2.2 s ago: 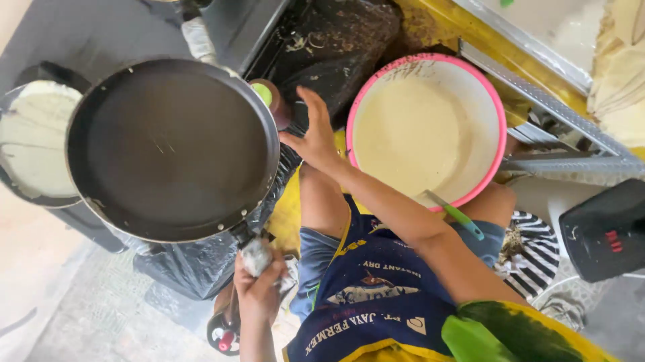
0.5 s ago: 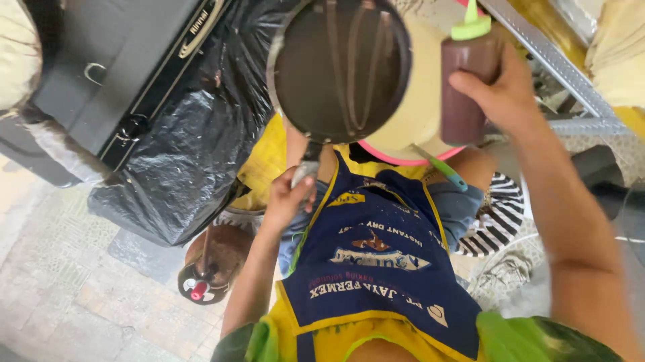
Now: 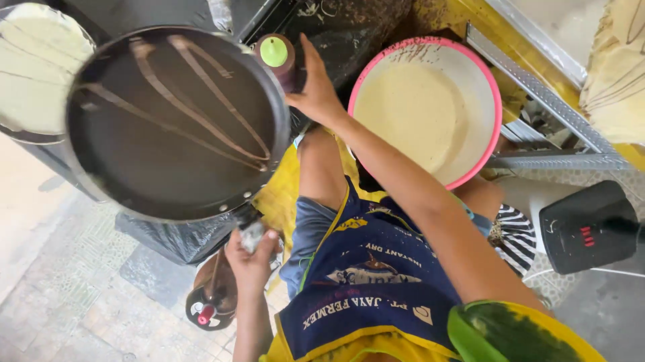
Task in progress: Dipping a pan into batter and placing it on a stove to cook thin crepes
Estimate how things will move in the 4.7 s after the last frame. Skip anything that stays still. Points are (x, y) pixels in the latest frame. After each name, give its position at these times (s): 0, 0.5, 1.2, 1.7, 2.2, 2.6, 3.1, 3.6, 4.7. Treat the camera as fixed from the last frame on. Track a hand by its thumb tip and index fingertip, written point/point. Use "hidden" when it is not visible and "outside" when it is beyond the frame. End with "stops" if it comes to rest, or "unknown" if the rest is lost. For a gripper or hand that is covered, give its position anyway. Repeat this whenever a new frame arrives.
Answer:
black crepe pan with wrapped handle: (177, 125) (397, 123) (416, 110) (393, 89) (426, 84) (437, 135) (458, 130) (474, 136) (463, 131)
ladle with green handle: (447, 186) (450, 176) (468, 142) (476, 97) (457, 132) (466, 133) (494, 138) (491, 125) (450, 178)
left hand: (275, 234)/(266, 233) (353, 191)/(339, 192) (373, 149)/(353, 166) (358, 144)/(359, 160) (396, 153)/(394, 167) (403, 175)/(387, 181) (407, 196)/(395, 199) (415, 205)/(409, 209) (367, 173)/(364, 161)
right hand: (281, 100)/(306, 48) (470, 186)/(470, 188) (524, 193)/(520, 161) (517, 157)/(520, 123) (513, 193)/(507, 162) (497, 187)/(506, 165) (531, 206)/(541, 175) (522, 199)/(536, 165) (472, 200)/(473, 190)

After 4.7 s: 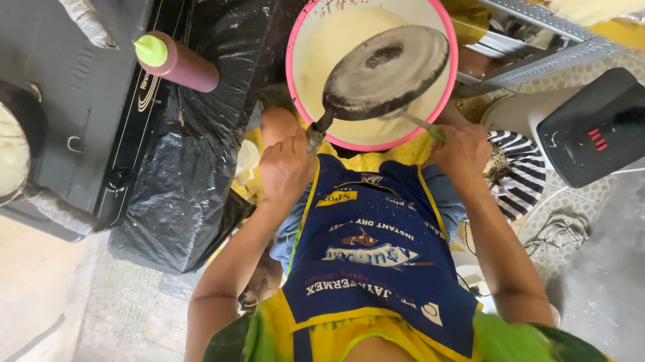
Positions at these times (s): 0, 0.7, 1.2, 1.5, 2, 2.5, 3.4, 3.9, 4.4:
black crepe pan with wrapped handle: (386, 72) (376, 73) (334, 79) (220, 21) (26, 155) (15, 154) stops
black crepe pan with wrapped handle: (10, 153) (10, 153) (10, 153) (24, 182) (115, 2) outside outside outside (125, 105)
ladle with green handle: (415, 122) (398, 137) (406, 141) (411, 143) (420, 147) stops
thin crepe with chocolate lines: (10, 153) (10, 153) (10, 153) (30, 120) (90, 18) outside outside stops
left hand: (306, 146)/(299, 134) (312, 143)/(306, 142) (259, 150)/(262, 152) (222, 172)/(224, 173) (50, 195)/(81, 188) (106, 230)/(144, 192) (232, 172)/(253, 177) (330, 133)/(322, 115) (226, 201)/(227, 195)
right hand: (436, 140)/(437, 129) (392, 145)/(395, 124) (105, 204)/(120, 195) outside (220, 108)/(182, 100) (540, 46)/(540, 23) outside outside (234, 105)/(247, 97)

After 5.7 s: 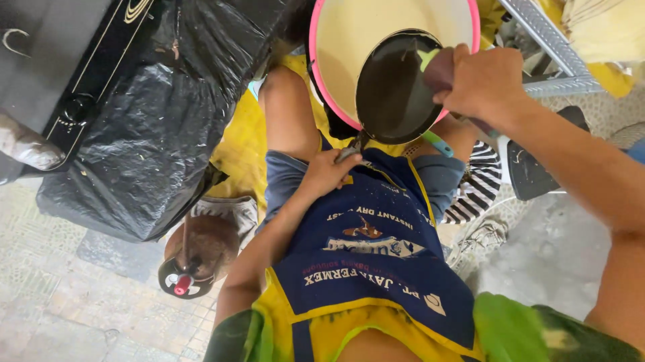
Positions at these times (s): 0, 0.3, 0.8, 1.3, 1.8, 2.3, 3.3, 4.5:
black crepe pan with wrapped handle: (401, 86) (403, 82) (260, 30) (245, 51) (398, 77) (411, 74) (412, 79) (377, 46)
chocolate squeeze bottle with green cap: (459, 85) (473, 108) outside outside outside stops
ladle with green handle: (435, 142) (435, 142) (435, 142) (435, 142) (435, 142) (435, 142) (435, 142) (464, 109)
left hand: (357, 157)/(345, 175) (360, 154)/(346, 173) (277, 165)/(278, 188) (268, 187)/(261, 199) (345, 173)/(329, 184) (359, 164)/(338, 176) (359, 162)/(339, 177) (327, 120)/(302, 127)
right hand: (425, 112)/(457, 75) (439, 123)/(470, 97) outside (311, 52)/(312, 30) (488, 85)/(492, 82) (504, 157)/(508, 146) (520, 192)/(529, 182) (518, 143)/(519, 125)

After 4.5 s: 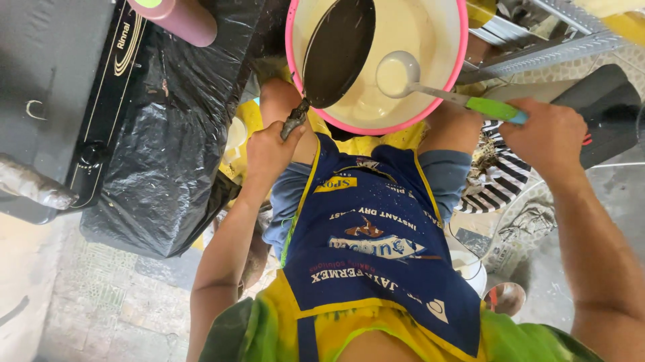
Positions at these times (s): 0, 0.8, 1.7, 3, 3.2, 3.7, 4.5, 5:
black crepe pan with wrapped handle: (339, 48) (325, 47) (353, 25) (382, 72) (396, 63) (423, 58) (415, 52) (431, 62)
ladle with green handle: (443, 95) (417, 87) (407, 47) (418, 60) (442, 51) (467, 42) (442, 71) (453, 35)
left hand: (302, 129)/(281, 139) (294, 137)/(280, 152) (314, 90)/(304, 120) (350, 120)/(339, 131) (351, 132)/(339, 140) (366, 145)/(358, 151) (363, 144)/(354, 151) (369, 151)/(362, 158)
right hand: (509, 122)/(511, 102) (452, 94)/(452, 97) (487, 100)/(477, 65) (462, 113)/(468, 90) (476, 117)/(484, 94) (507, 119)/(521, 86) (495, 135)/(504, 104) (494, 109)/(502, 81)

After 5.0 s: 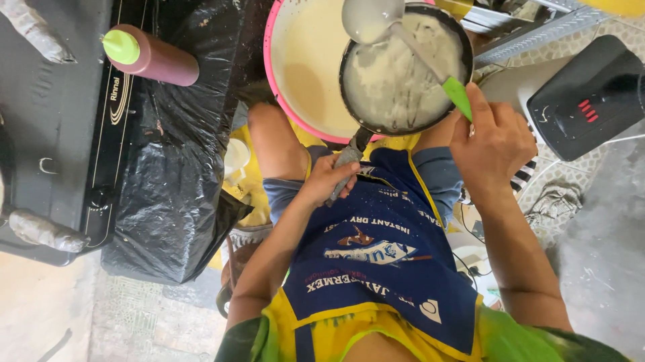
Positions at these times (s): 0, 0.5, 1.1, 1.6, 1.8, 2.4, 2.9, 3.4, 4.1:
black crepe pan with wrapped handle: (405, 70) (386, 65) (361, 64) (364, 55) (369, 70) (306, 36) (329, 41) outside outside
black crepe pan with wrapped handle: (36, 30) (36, 30) (36, 30) (36, 30) (36, 30) (36, 30) outside outside outside
ladle with green handle: (413, 48) (457, 41) (443, 46) (452, 52) (410, 94) (398, 118) (403, 119) (409, 120) (409, 120)
left hand: (358, 163)/(353, 170) (344, 157)/(334, 166) (328, 152)/(317, 166) (314, 148)/(299, 147) (295, 147)/(285, 134) (309, 125)/(298, 138) (317, 135)/(318, 142) outside/(64, 24) (24, 66)/(98, 91)
right hand: (470, 110)/(472, 83) (506, 116)/(506, 86) (485, 113)/(493, 92) (483, 121)/(495, 95) (438, 130)/(440, 109) (398, 126)/(404, 112) outside outside outside

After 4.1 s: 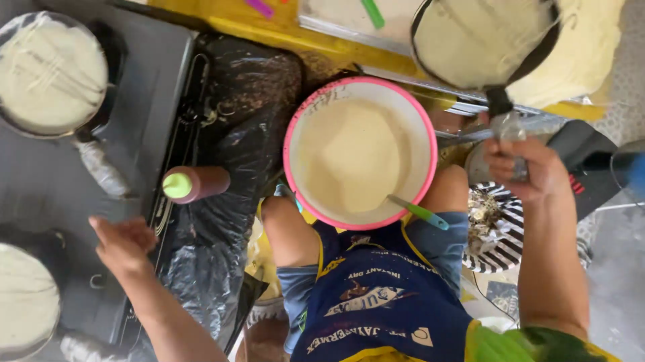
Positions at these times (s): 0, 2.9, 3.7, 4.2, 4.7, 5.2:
black crepe pan with wrapped handle: (486, 35) hidden (474, 121) (512, 238) (514, 236) (525, 228)
green plastic spatula: (372, 13) (372, 13) (539, 142) (524, 251) (541, 251) (510, 258)
thin crepe with chocolate lines: (482, 35) outside hidden hidden hidden hidden
right hand: (502, 145)/(484, 121) outside (525, 202)/(539, 174) (506, 282)/(512, 269) (524, 283)/(532, 269) (506, 275)/(514, 264)

